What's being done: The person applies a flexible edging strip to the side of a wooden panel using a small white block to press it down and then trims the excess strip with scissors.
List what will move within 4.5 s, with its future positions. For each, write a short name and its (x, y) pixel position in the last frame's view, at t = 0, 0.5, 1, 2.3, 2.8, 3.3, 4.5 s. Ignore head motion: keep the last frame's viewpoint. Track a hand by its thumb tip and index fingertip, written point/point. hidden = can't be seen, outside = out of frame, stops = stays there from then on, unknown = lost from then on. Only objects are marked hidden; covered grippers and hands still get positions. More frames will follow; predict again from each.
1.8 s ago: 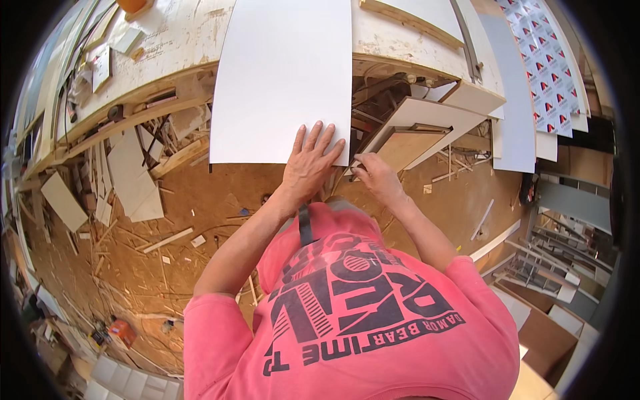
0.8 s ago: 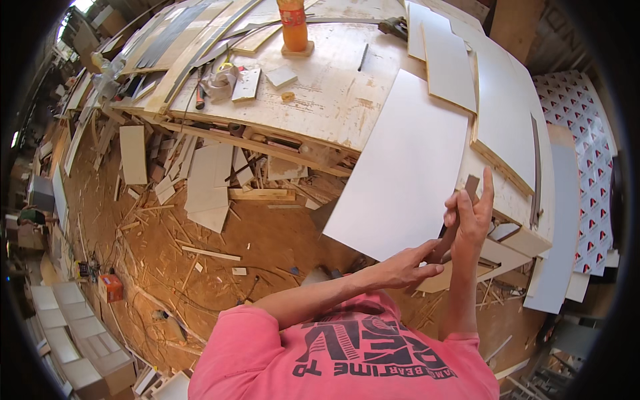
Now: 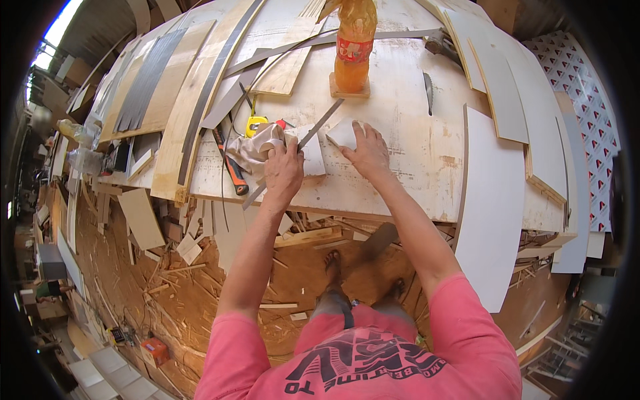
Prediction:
large white wooden panel: (492, 205) (492, 205) (492, 205) (480, 226) (480, 231) (480, 228) (478, 219)
small white block: (343, 135) (451, 152) (491, 331) (431, 319) (490, 318) (431, 316) (486, 333)
left hand: (302, 156)/(294, 140) (295, 160)/(286, 139) (436, 255)/(427, 243) (449, 254)/(440, 238) (449, 253)/(445, 244) (449, 253)/(445, 241) (440, 249)/(437, 242)
right hand: (345, 149)/(357, 123) (453, 165)/(446, 148) (488, 337)/(483, 326) (425, 324)/(428, 308) (484, 318)/(484, 310) (425, 322)/(426, 309) (482, 342)/(482, 326)

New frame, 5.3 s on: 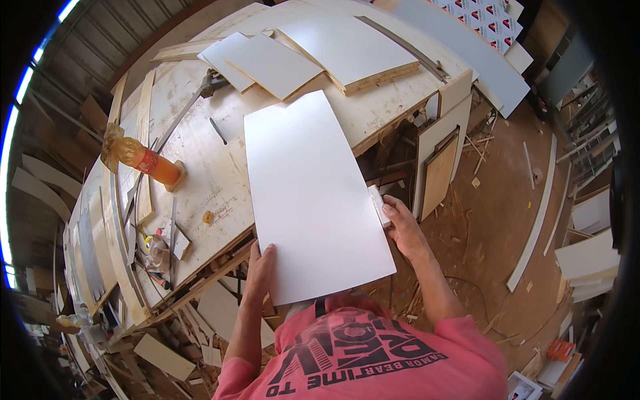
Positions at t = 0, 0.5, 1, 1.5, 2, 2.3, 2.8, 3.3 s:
large white wooden panel: (310, 195) (328, 197) (318, 196) (302, 182) (297, 178) stops
small white block: (379, 206) (390, 262) (329, 262) (301, 238) (285, 245) (206, 246) (216, 232) (221, 228)
left hand: (270, 244)/(268, 240) (264, 244)/(266, 234) (263, 175)/(266, 171) (253, 172)/(249, 156) (141, 265)/(135, 261) (147, 322)/(150, 319) (117, 301)/(117, 302) (109, 288)/(112, 292)
right hand: (388, 207)/(384, 199) (390, 272)/(405, 249) (325, 268)/(345, 256) (302, 238)/(322, 229) (288, 250)/(308, 228) (216, 256)/(210, 223) (226, 241)/(219, 217) (229, 231)/(233, 211)

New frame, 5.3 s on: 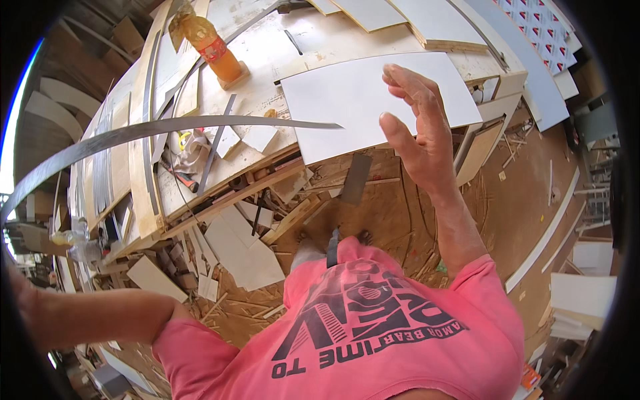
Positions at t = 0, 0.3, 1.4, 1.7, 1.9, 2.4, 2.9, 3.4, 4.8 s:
long dark edging strip: hidden (186, 86) (370, 152) (371, 151) (370, 152) (380, 149) (378, 146) (377, 143) (386, 146)
right hand: (372, 122)/(381, 77) (354, 152)/(341, 109) (425, 161)/(421, 161) (422, 157)/(420, 158) (420, 155)/(423, 159) (435, 152)/(433, 155) (434, 148)/(431, 149) (437, 144)/(433, 145) (436, 143)/(434, 143)

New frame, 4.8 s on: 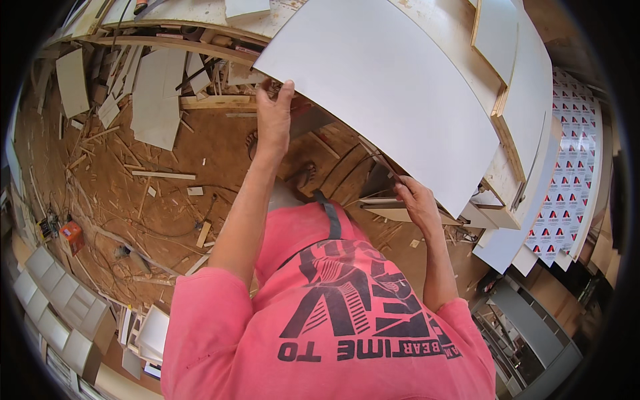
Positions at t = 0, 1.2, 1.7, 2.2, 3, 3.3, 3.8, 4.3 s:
long dark edging strip: (355, 134) (371, 152) (382, 157) (380, 155) (423, 190) (430, 198) (428, 195) (437, 198)
left hand: (289, 80)/(283, 78) (304, 94)/(305, 95) (303, 96)/(307, 97) (306, 92)/(313, 98) (420, 119)/(430, 98) (416, 115)/(433, 94) (413, 113)/(431, 92) (423, 110)/(434, 85)
right hand: (400, 185)/(398, 181) (412, 217)/(420, 210) (408, 180)/(401, 174) (408, 176)/(401, 170) (441, 206)/(431, 200) (437, 212)/(427, 206) (441, 203)/(432, 196) (445, 216)/(438, 206)

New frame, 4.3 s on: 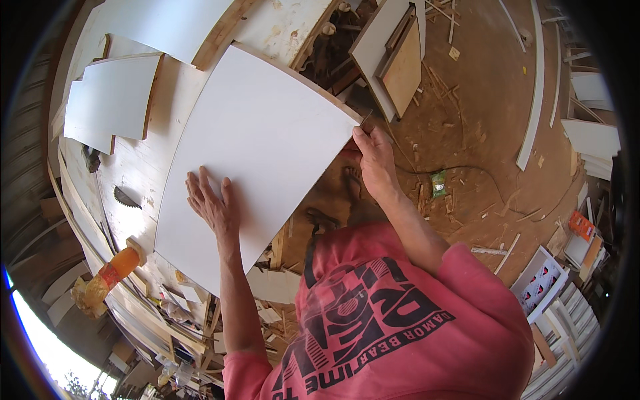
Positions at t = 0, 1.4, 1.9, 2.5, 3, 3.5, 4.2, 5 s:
small white block: (190, 294) (190, 294) (216, 289) (386, 139) (355, 162) (373, 139) (312, 222) (303, 227)
left hand: (228, 180)/(201, 168) (201, 279)/(179, 272) (230, 300)/(194, 283) (217, 176)/(198, 155) (224, 180)/(206, 157) unknown
right hand: (360, 126)/(351, 126) (349, 195)/(348, 188) (235, 306)/(230, 283) (377, 148)/(391, 128) (346, 171)/(362, 151) (359, 148)/(380, 128) (303, 232)/(314, 212) (293, 237)/(304, 218)

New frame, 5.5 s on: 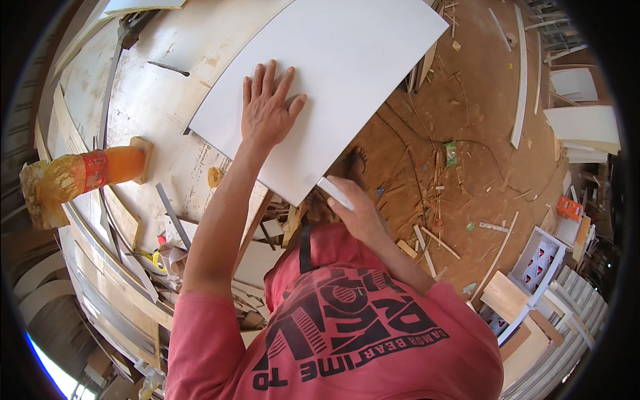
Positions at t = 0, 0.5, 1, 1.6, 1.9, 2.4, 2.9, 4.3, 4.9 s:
small white block: (335, 193) (318, 213) (357, 165) (409, 95) (445, 45) (429, 76) (316, 213) (325, 206) (334, 204)
right hand: (336, 201)/(337, 175) (314, 222)/(316, 200) (351, 169)/(359, 149) (403, 96)/(414, 85) (440, 44)/(449, 42) (420, 78)/(428, 71) (316, 219)/(315, 197) (321, 215)/(322, 193) (332, 213)/(332, 191)

